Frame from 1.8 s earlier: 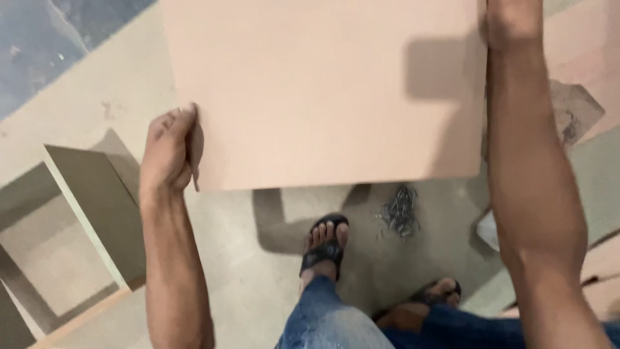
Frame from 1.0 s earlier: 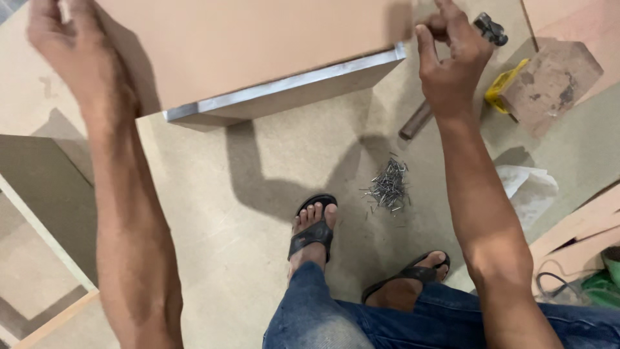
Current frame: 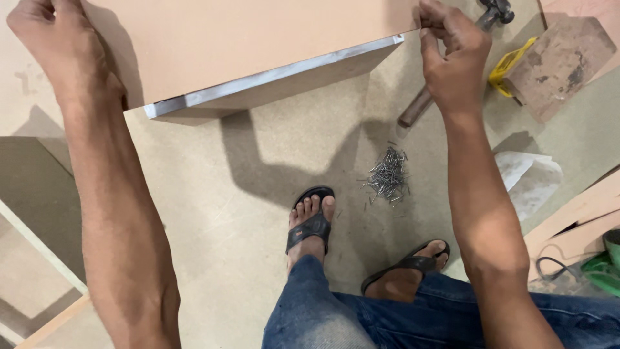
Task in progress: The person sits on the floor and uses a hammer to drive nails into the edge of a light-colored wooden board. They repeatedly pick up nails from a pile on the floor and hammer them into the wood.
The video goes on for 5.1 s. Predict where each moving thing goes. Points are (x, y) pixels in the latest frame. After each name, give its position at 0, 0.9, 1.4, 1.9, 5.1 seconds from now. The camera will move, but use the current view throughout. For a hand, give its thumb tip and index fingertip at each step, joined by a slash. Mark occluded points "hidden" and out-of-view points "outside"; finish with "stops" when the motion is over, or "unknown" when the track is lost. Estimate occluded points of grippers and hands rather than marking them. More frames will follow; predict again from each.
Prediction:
light wooden board: (257, 29) (257, 38) (258, 46) (264, 46) (228, 36)
left hand: outside/(83, 12) (88, 7)/(100, 38) unknown
right hand: (425, 29)/(422, 3) (402, 41)/(403, 22) (386, 49)/(390, 30) (392, 49)/(396, 33) (404, 14)/(408, 14)

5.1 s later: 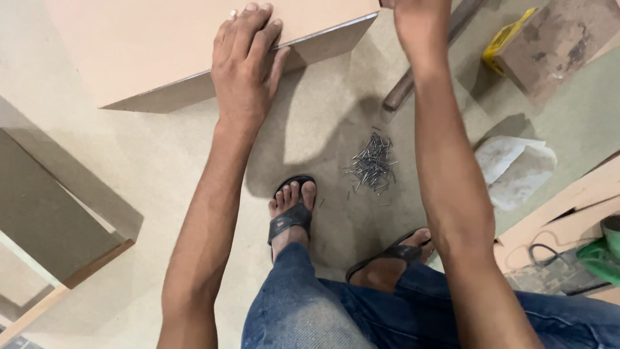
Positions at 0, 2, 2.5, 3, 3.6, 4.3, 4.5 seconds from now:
light wooden board: (184, 29) (226, 53) outside stops
ball-peen hammer: (441, 44) (441, 44) (441, 44) (441, 44) (449, 68) (445, 40) (450, 40)
left hand: (285, 50)/(274, 24) (292, 52)/(286, 39) (320, 95)/(331, 78) (354, 152)/(362, 146) (340, 3)/(329, 12) outside (353, 5)/outside

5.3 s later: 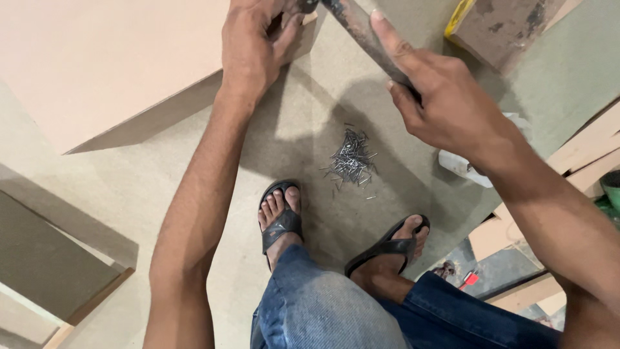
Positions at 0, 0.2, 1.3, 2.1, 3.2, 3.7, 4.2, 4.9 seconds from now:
ball-peen hammer: (380, 53) (397, 50) (427, 51) (405, 11) outside (382, 17) (377, 15) (413, 24)
right hand: (388, 85)/(379, 13) (392, 84)/(397, 14) (431, 77)/(438, 51) (336, 57)/(334, 8) (383, 18)/outside (409, 57)/(420, 25) (409, 63)/(426, 35) (415, 76)/(433, 38)

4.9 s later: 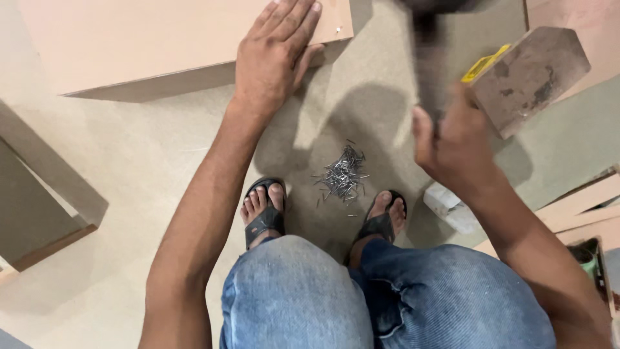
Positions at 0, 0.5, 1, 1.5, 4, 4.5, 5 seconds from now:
ball-peen hammer: (429, 68) (410, 81) (395, 65) (386, 81) (394, 29) (400, 68) (400, 68)
right hand: (420, 112)/(443, 84) (403, 109)/(421, 84) (399, 111)/(415, 90) (395, 114)/(411, 93) (366, 69)/(381, 38) (353, 69)/(342, 30) (332, 85)/(341, 38)

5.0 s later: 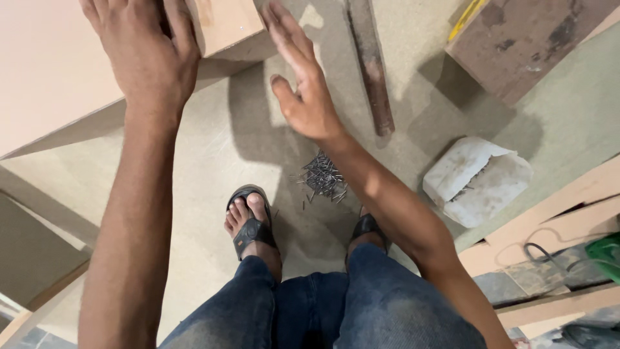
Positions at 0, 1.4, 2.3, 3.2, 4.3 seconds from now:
ball-peen hammer: (371, 58) (371, 58) (348, 54) (368, 24) (138, 108)
small metal nail: hidden hidden hidden (135, 134) (71, 106)
left hand: (163, 6)/(166, 3) (88, 123)/(28, 112) (273, 141)/(272, 144) (153, 125)/(144, 115) (94, 102)/(88, 97)
right hand: (281, 79)/(269, 22) (347, 55)/(347, 26) (337, 73)/(345, 40) (382, 39)/(377, 31) (207, 124)/(214, 107)

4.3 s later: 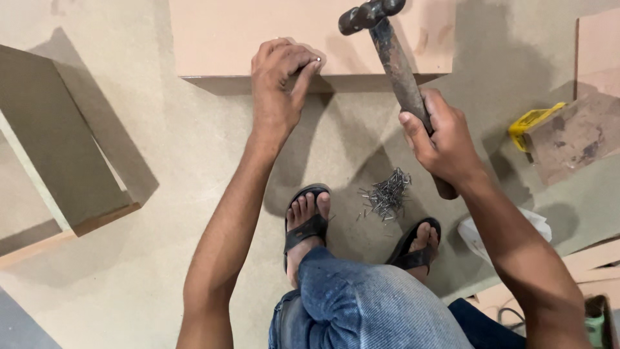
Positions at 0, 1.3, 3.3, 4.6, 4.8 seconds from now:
ball-peen hammer: (405, 85) (398, 87) (423, 91) (394, 85) (398, 76)
left hand: (316, 64)/(315, 59) (318, 64)/(314, 58) (309, 74)/(264, 38) (306, 68)/(297, 40) (301, 66)/(296, 39)
right hand: (402, 115)/(406, 107) (405, 129)/(408, 72) (420, 107)/(431, 59) (396, 112)/(398, 61) (401, 113)/(407, 52)

